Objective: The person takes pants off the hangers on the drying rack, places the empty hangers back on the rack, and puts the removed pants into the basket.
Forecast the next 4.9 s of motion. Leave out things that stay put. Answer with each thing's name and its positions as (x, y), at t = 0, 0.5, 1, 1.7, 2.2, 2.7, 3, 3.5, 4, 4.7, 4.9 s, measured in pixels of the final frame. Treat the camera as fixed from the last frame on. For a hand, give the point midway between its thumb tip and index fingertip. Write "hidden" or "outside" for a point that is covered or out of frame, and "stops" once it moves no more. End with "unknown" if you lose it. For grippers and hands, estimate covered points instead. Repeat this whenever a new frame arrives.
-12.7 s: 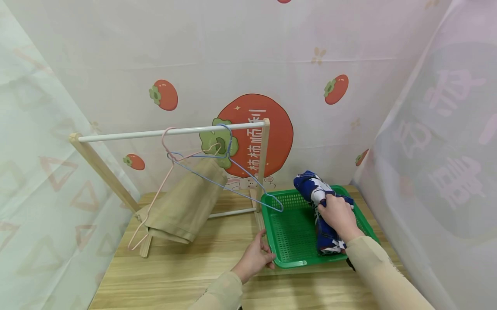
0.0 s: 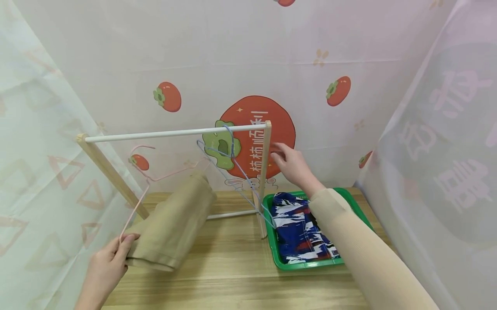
khaki pants: (173, 223) (178, 238) (186, 249) (195, 252) (201, 256) (207, 258) (211, 255) (214, 251) stops
pink wire hanger: (151, 185) (163, 195) (173, 206) (187, 209) (193, 214) (199, 214) (202, 207) (212, 197) (216, 195) (218, 194) (220, 194)
left hand: (131, 238) (132, 246) (137, 254) (148, 255) (151, 258) (158, 255) (164, 251) (167, 241) (165, 237) stops
right hand: (267, 150) (273, 161) (271, 176) (243, 209) (252, 207) (259, 218) (262, 213) (264, 205) (267, 203) stops

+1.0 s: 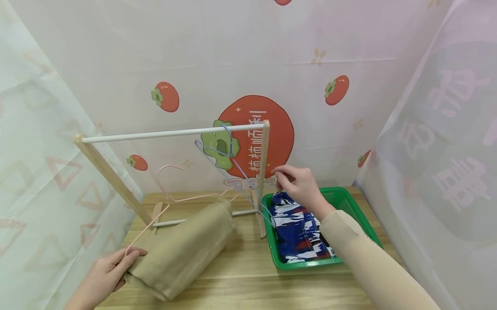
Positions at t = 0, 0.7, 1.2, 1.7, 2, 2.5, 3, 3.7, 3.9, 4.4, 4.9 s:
khaki pants: (185, 249) (194, 252) (200, 256) (206, 258) (209, 255) (212, 251) (215, 248) (214, 248) (215, 248) (214, 244) (212, 233)
pink wire hanger: (172, 206) (185, 209) (192, 214) (198, 214) (201, 207) (210, 197) (214, 195) (216, 194) (218, 194) (219, 193) (211, 182)
left hand: (136, 254) (146, 255) (149, 258) (157, 256) (163, 252) (165, 241) (163, 238) (164, 232) (164, 234) (163, 236) (159, 231)
right hand: (269, 176) (241, 209) (251, 207) (257, 217) (260, 213) (263, 205) (266, 203) (265, 203) (264, 200) (266, 191) (265, 195)

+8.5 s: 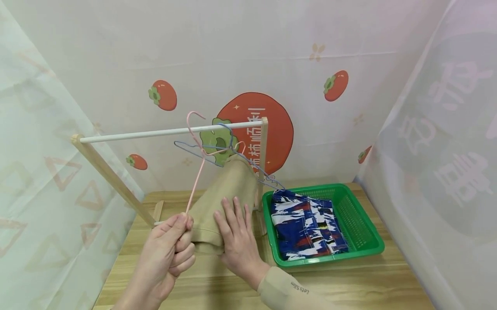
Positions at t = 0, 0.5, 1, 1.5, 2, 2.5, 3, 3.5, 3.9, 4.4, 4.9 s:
khaki pants: (224, 205) (222, 205) (223, 203) (226, 202) (228, 201) (226, 208) (229, 210) (235, 214) (245, 220) (257, 225) (279, 241)
pink wire hanger: (205, 161) (203, 160) (202, 163) (203, 165) (197, 167) (196, 168) (192, 168) (186, 171) (185, 173) (182, 174) (177, 178)
left hand: (184, 223) (180, 224) (178, 226) (177, 229) (175, 227) (175, 226) (173, 225) (163, 225) (157, 227) (152, 224) (142, 227)
right hand: (216, 229) (230, 229) (243, 216) (239, 211) (238, 209) (234, 211) (240, 211) (265, 209) (283, 204) (294, 198) (298, 198)

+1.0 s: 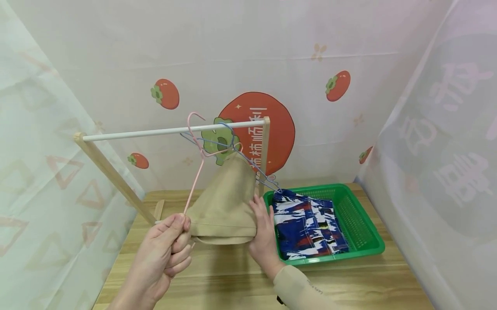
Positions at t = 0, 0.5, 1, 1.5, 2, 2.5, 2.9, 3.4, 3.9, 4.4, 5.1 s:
khaki pants: (225, 202) (228, 201) (230, 200) (228, 207) (231, 209) (237, 213) (247, 219) (258, 224) (280, 240) (283, 240) (287, 239)
pink wire hanger: (204, 162) (205, 164) (200, 166) (198, 167) (195, 167) (188, 169) (187, 172) (184, 173) (179, 177) (172, 179) (149, 183)
left hand: (181, 224) (180, 227) (177, 226) (178, 225) (175, 223) (165, 223) (159, 226) (154, 223) (145, 225) (137, 229) (115, 237)
right hand: (244, 215) (240, 210) (240, 208) (236, 210) (241, 210) (267, 208) (285, 203) (296, 197) (299, 198) (301, 196) (306, 195)

